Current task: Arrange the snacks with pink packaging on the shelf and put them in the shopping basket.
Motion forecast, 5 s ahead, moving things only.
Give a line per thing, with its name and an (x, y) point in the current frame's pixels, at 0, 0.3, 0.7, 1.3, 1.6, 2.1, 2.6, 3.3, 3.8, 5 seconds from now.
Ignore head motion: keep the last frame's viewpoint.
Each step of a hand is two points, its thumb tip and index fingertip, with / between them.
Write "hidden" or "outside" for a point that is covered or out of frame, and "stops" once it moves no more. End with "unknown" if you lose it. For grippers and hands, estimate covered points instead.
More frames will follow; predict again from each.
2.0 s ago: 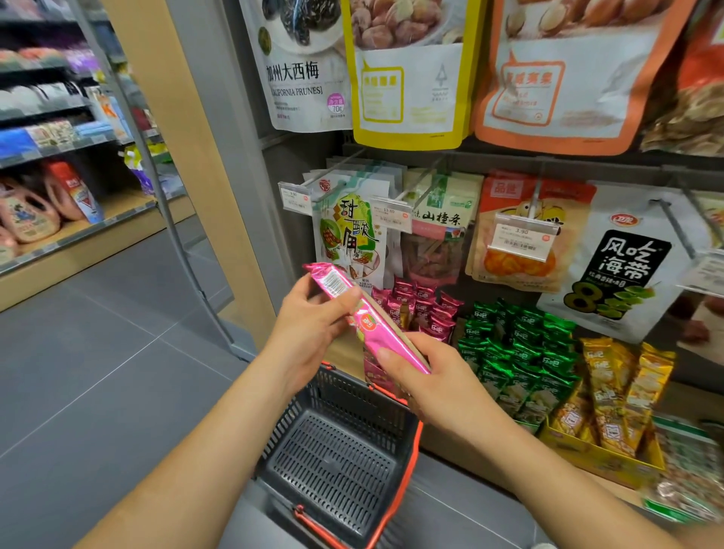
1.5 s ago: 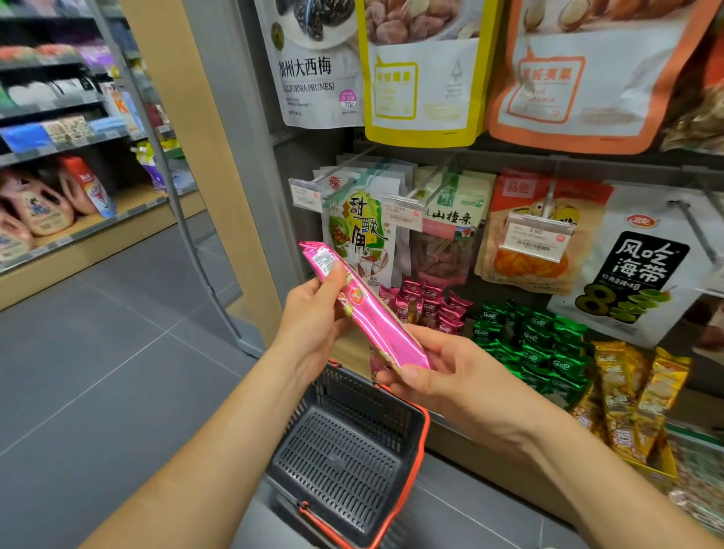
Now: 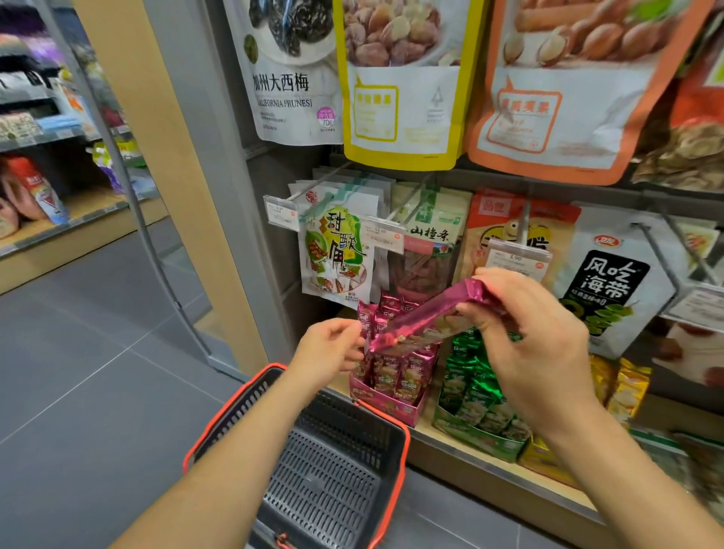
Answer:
pink snack pack: (432, 318) (408, 284) (404, 322) hidden hidden hidden hidden hidden hidden hidden
pink snack pack with exposed chips: hidden hidden hidden hidden hidden (384, 339) (295, 324) (283, 406) (314, 446) (317, 453)
left hand: (361, 326)/(366, 326) (386, 360)/(397, 338) (371, 357)/(394, 352) (381, 326)/(407, 308) (383, 320)/(399, 310) (379, 310)/(389, 308) (226, 314)/(235, 295) (228, 374)/(231, 383) (280, 460)/(283, 443) (335, 361)/(351, 354)
right hand: (467, 306)/(471, 281) (437, 280)/(432, 260) (414, 303)/(408, 286) (394, 334)/(402, 334) (380, 349)/(403, 348) (401, 363)/(416, 361) (395, 331)/(396, 313) (333, 424)/(323, 409) (351, 432)/(355, 423) (406, 357)/(411, 319)

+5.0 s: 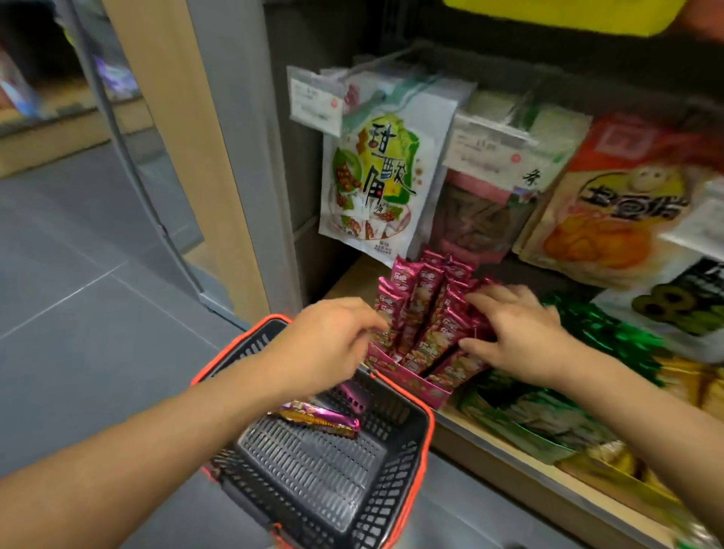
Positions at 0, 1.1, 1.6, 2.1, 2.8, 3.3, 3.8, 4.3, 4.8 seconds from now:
pink snack pack: hidden (460, 273) (580, 270) (551, 507) outside (618, 508) (476, 407) (499, 377) (577, 352)
left hand: (365, 333)/(387, 325) (460, 334)/(463, 302) (407, 310)/(421, 321) (553, 374)/(589, 325) (513, 365)/(508, 389) (571, 296)/(526, 262) (370, 215)/(380, 208) (555, 374)/(520, 328) (486, 442)/(468, 360)
right hand: (455, 336)/(463, 286) (469, 262)/(467, 245) (714, 306)/(699, 286) (565, 368)/(620, 301) (573, 427)/(500, 448) (542, 422)/(498, 332) (490, 488)/(484, 465) (543, 436)/(494, 311) (665, 290)/(647, 303)

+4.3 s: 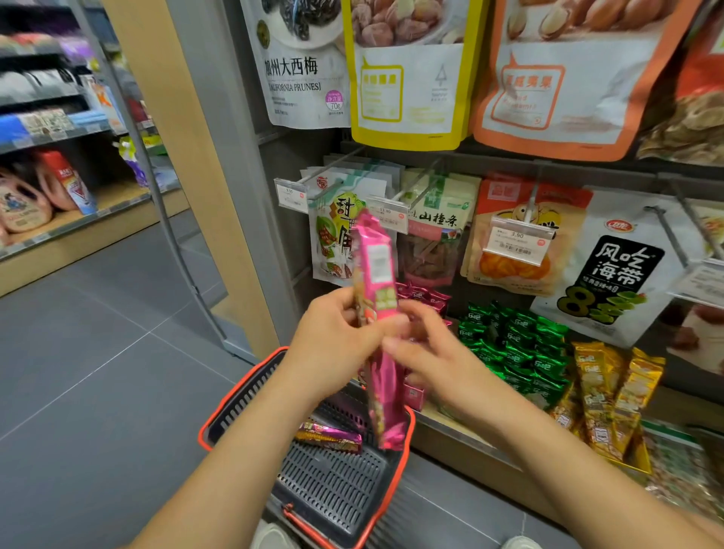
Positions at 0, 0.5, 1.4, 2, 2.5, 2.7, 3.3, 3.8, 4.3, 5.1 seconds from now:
pink snack pack: (380, 328) (439, 319) (417, 359) (440, 325) (449, 290) (434, 268) (442, 282) (411, 258) (436, 279) hidden
left hand: (409, 324)/(397, 305) (388, 373)/(383, 333) (376, 382)/(378, 397) (382, 347)/(387, 320) (411, 309)/(409, 279) (421, 319)/(424, 298) (410, 320)/(416, 297) (423, 333)/(424, 314) (415, 331)/(417, 292) (420, 330)/(420, 302)
right hand: (380, 340)/(382, 298) (482, 278)/(475, 287) (460, 327)/(465, 295) (454, 346)/(454, 300) (468, 317)/(471, 287) (451, 289)/(452, 270) (458, 279)/(457, 264) (421, 233)/(423, 216) (441, 259)/(439, 243) (420, 286)/(420, 281)

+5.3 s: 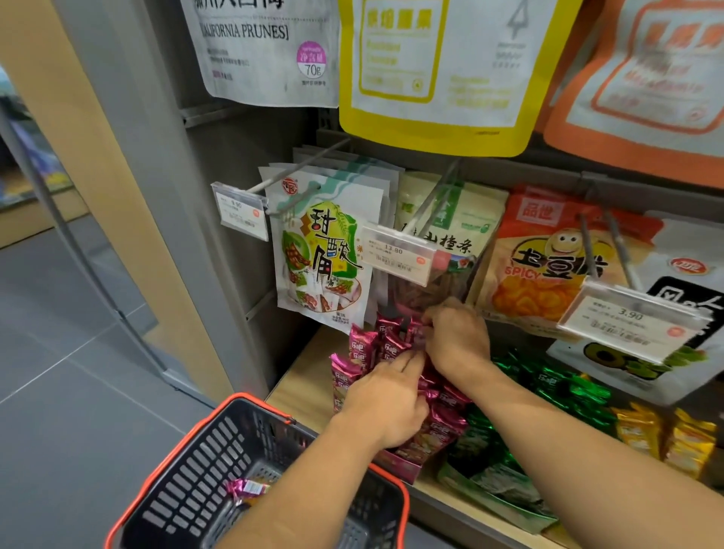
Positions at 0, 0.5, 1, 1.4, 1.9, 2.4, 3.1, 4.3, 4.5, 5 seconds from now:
pink snack pack: (420, 333) (441, 373) outside (367, 535) (330, 502) (300, 460) (359, 527) (343, 431) (359, 439) (397, 441)
left hand: (424, 392)/(422, 343) (409, 384)/(417, 373) outside/(425, 524) (353, 459)/(368, 441) (239, 373)/(302, 386) (238, 352)/(282, 365) outside/(376, 518) (224, 400)/(253, 383) (237, 386)/(272, 393) (308, 440)/(322, 389)
right hand: (424, 323)/(424, 317) (491, 386)/(444, 359) (452, 484)/(461, 488) (365, 483)/(318, 451) (315, 496)/(322, 498) (314, 487)/(329, 516) (382, 421)/(391, 415) (442, 454)/(433, 420) (457, 465)/(444, 422) (492, 423)/(469, 439)

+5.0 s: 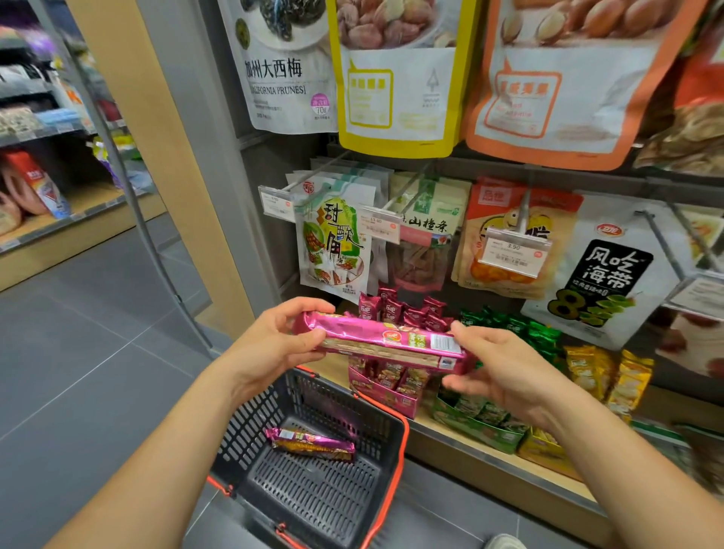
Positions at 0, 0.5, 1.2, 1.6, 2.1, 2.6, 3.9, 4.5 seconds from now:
pink snack pack: (382, 341) (407, 333) (460, 300) (432, 288) (422, 291) hidden hidden hidden
pink snack pack: hidden hidden hidden hidden hidden hidden (344, 359) (319, 359)
left hand: (326, 337)/(334, 310) (351, 319)/(362, 320) (419, 320)/(419, 301) (417, 325)/(415, 306) (409, 328)/(411, 309) (412, 322)/(411, 303) (290, 273)/(306, 291) (252, 268)/(274, 284)
right hand: (443, 328)/(432, 344) (467, 309)/(458, 310) (470, 325)/(478, 296) (459, 306)/(436, 275) (437, 286)/(423, 261) (412, 303)/(413, 308) (307, 329)/(305, 328) (306, 341)/(304, 358)

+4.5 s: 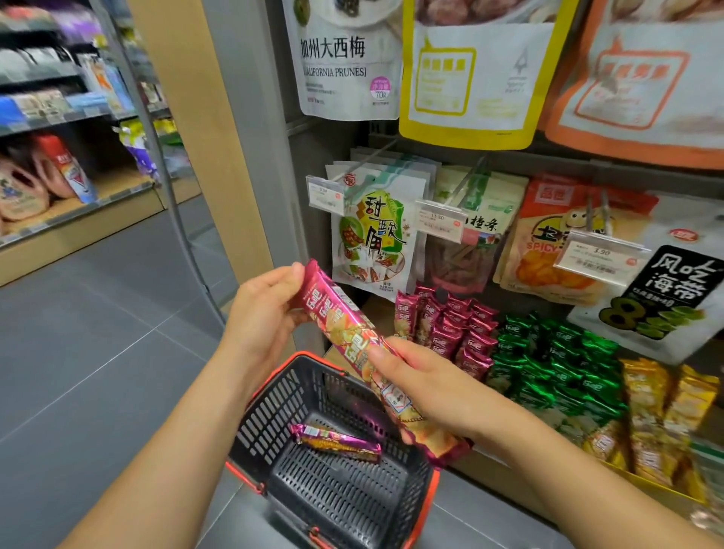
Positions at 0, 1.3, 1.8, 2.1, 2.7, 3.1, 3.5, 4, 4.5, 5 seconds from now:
pink snack pack: (377, 364) (373, 319) (378, 306) (405, 331) (434, 328) (416, 320) (420, 315) (455, 328) (456, 352) (390, 423)
left hand: (305, 263)/(328, 282) (371, 278)/(359, 279) (400, 306)/(395, 305) (423, 353)/(423, 346) (361, 317)/(377, 339) (329, 309)/(358, 303) (329, 302)/(345, 289) (425, 364)/(426, 308) (452, 352)/(460, 308) (401, 333)/(376, 339)
right hand: (367, 346)/(359, 363) (390, 348)/(383, 349) (410, 359)/(403, 359) (428, 342)/(427, 365) (498, 302)/(489, 290) (483, 313)/(471, 304) (480, 331)/(476, 310) (466, 335)/(480, 305) (467, 337)/(462, 301) (433, 362)/(429, 350)

